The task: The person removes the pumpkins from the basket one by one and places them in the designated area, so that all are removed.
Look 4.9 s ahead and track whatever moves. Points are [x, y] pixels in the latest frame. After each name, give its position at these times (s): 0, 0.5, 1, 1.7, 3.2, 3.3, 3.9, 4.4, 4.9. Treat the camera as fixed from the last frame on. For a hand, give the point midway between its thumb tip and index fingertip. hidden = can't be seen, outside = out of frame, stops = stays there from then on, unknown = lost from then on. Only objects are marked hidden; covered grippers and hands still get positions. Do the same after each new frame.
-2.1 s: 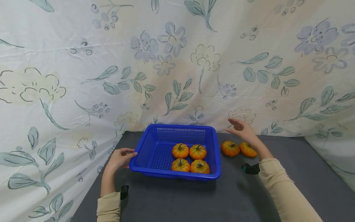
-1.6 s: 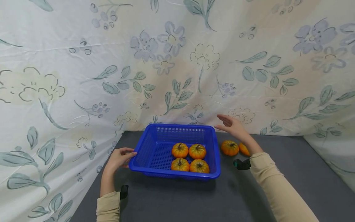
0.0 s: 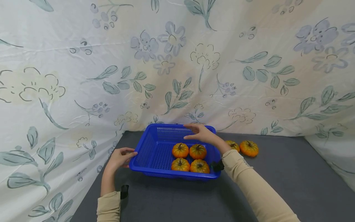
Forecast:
small orange pumpkin: [180, 165] [180, 165] [180, 165] [180, 165] [179, 164] [179, 164] [176, 160] [176, 156] [178, 149]
right hand: [185, 132] [180, 144] [178, 152] [180, 160] [180, 163] [180, 163] [178, 157] [178, 152] [182, 146]

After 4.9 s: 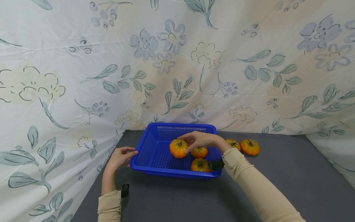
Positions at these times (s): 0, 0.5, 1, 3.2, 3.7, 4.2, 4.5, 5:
small orange pumpkin: [179, 149] [188, 140] [200, 135] hidden [271, 147] [270, 147] stops
right hand: [182, 146] [191, 139] [204, 133] unknown

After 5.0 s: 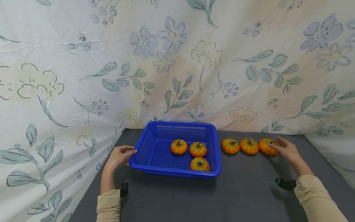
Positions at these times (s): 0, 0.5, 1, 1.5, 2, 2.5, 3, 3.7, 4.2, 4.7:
right hand: [277, 140] [269, 132] [258, 124] [243, 119] [229, 117] [217, 117] [203, 119] [197, 132] [197, 140] [196, 145]

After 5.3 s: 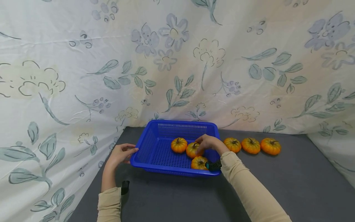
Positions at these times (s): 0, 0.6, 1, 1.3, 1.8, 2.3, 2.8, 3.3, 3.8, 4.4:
small orange pumpkin: [195, 150] [193, 150] [193, 150] [193, 148] [193, 143] [195, 139] [199, 137] [207, 136] [218, 135] [229, 142]
right hand: [197, 148] [196, 149] [196, 148] [196, 146] [197, 142] [199, 137] [204, 135] [212, 134] [224, 133] [236, 141]

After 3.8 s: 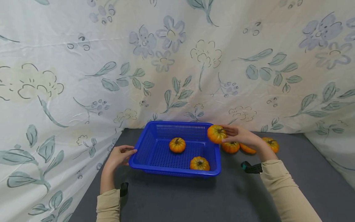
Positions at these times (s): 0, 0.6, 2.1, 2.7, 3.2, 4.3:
small orange pumpkin: [216, 134] [227, 142] [233, 156] [233, 155] [232, 154] [234, 153]
right hand: [222, 133] [234, 140] [240, 154] [238, 154] [239, 150] [228, 134]

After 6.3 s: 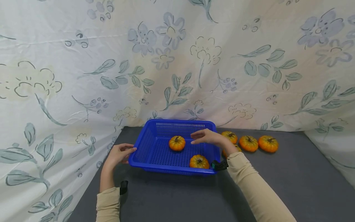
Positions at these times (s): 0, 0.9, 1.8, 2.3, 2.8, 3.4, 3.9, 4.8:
small orange pumpkin: [199, 162] [194, 162] [191, 162] [188, 160] [186, 160] [186, 161] [185, 160] [186, 148]
right hand: [192, 139] [193, 154] [193, 161] [192, 159] [189, 158] [189, 159] [189, 158] [190, 146]

